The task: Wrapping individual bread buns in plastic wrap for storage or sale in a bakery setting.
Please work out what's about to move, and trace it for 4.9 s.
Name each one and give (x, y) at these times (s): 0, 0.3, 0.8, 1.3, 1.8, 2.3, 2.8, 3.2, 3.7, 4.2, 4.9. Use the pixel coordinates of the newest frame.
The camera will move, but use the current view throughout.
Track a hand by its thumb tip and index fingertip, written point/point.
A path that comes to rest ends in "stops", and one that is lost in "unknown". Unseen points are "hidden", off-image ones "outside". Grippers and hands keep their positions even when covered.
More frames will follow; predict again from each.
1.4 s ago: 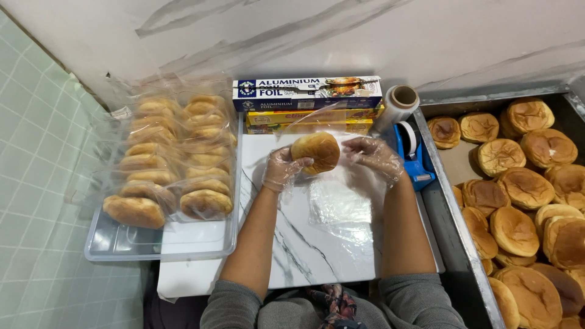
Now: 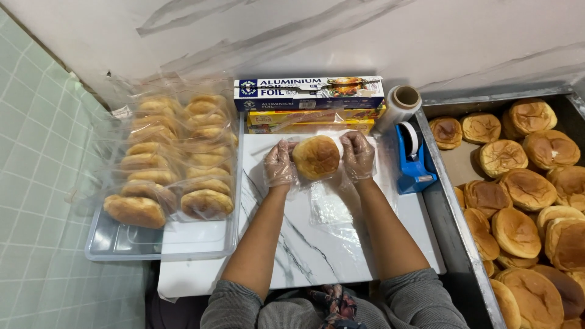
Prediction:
bun in clear plastic bag: (316, 156) (315, 158) (315, 159) (319, 161) (326, 154) (333, 158) (128, 211) (150, 216) (155, 223) (140, 219) (140, 222)
left hand: (281, 141)/(295, 142) (283, 141)/(293, 151) (281, 143)/(292, 153) (286, 144)/(298, 155) (327, 173)/(316, 147) (327, 177)/(319, 155) (115, 233)/(112, 193) (144, 231)/(138, 204) (132, 225)/(127, 210) (87, 196)/(84, 197) (79, 188)/(72, 184)
right hand: (345, 134)/(343, 135) (344, 136)/(342, 137) (346, 135)/(343, 138) (351, 145)/(337, 132) (340, 156)/(340, 138) (349, 129)/(348, 129) (351, 136)/(342, 134) (353, 139)/(344, 134) (354, 146)/(341, 137) (353, 149)/(341, 141) (350, 144)/(337, 136)

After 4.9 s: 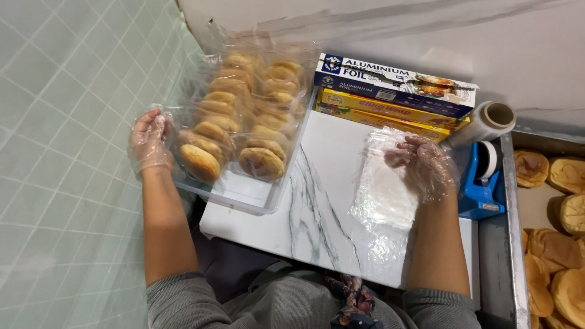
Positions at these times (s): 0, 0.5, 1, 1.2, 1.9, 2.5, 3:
empty clear plastic bag: (387, 178) (387, 178) (387, 178) (387, 178) (398, 178) (399, 178) (403, 176)
left hand: (162, 117)/(158, 111) (193, 125)/(179, 123) (381, 182)/(387, 163) (382, 198)/(384, 171) (380, 197)/(380, 173) (381, 195)/(380, 172) (387, 216)/(392, 176)
right hand: (417, 147)/(405, 136) (414, 150)/(404, 139) (394, 149)/(393, 138) (394, 146)/(393, 138) (393, 143)/(391, 140) (394, 143)/(391, 140) (422, 143)/(419, 138)

